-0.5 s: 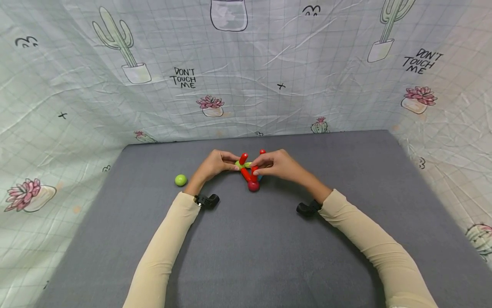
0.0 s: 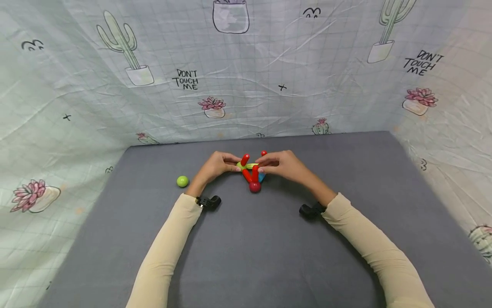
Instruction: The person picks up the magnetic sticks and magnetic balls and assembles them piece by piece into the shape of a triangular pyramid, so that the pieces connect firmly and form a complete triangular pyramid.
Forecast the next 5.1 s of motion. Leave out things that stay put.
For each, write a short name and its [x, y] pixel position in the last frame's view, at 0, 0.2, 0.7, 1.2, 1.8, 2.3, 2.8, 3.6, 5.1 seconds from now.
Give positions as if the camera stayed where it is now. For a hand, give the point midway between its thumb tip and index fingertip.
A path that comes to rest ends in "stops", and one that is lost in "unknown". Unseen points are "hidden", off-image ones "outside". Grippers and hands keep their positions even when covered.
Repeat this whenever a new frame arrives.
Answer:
right hand: [257, 167] [269, 160] [266, 166] [265, 168] [263, 169] [264, 169] [264, 169] [263, 168] [265, 174]

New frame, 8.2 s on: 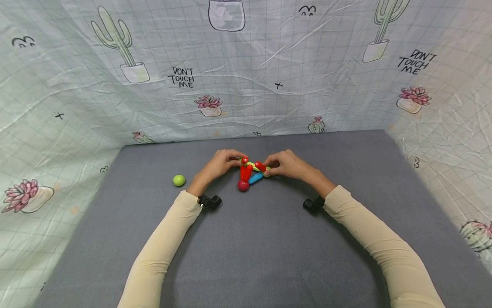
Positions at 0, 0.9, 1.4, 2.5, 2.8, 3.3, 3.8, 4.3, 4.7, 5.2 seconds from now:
left hand: [243, 161] [244, 161] [240, 171] [238, 178] [238, 177] [241, 167] [245, 161] stops

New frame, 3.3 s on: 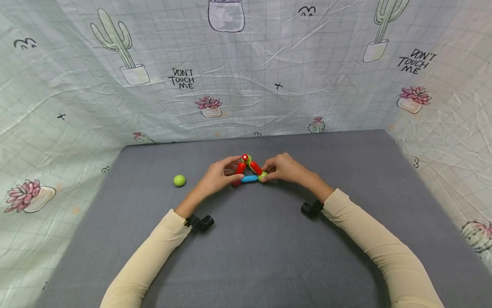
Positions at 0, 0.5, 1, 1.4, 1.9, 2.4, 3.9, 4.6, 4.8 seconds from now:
left hand: [241, 168] [245, 162] [247, 162] [246, 161] [247, 161] [246, 161] [181, 175] [178, 181] [178, 180]

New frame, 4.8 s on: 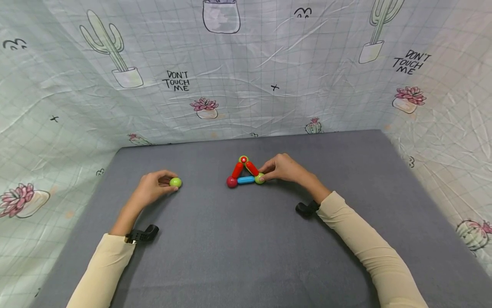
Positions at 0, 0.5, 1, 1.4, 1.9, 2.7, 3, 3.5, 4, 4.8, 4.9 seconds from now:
green magnetic ball: [175, 183] [177, 180] [182, 178] [185, 177] [190, 175] [202, 171] [206, 169] [214, 165] [218, 165] stops
left hand: [175, 184] [176, 182] [181, 180] [184, 178] [190, 176] [203, 172] [207, 170] [215, 167] [219, 166] stops

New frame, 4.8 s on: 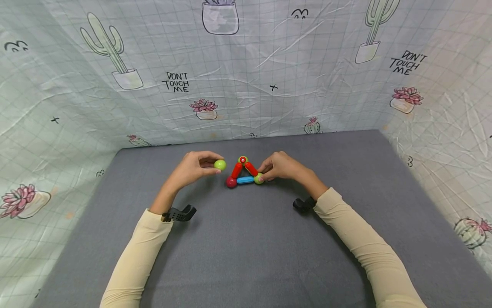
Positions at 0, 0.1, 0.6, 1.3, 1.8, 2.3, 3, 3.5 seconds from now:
green magnetic ball: [220, 165] [221, 164] [224, 162] [228, 162] [232, 160] [239, 159] [242, 159] [243, 160]
left hand: [220, 167] [221, 166] [225, 165] [229, 163] [233, 161] [239, 159] [243, 160] [243, 160]

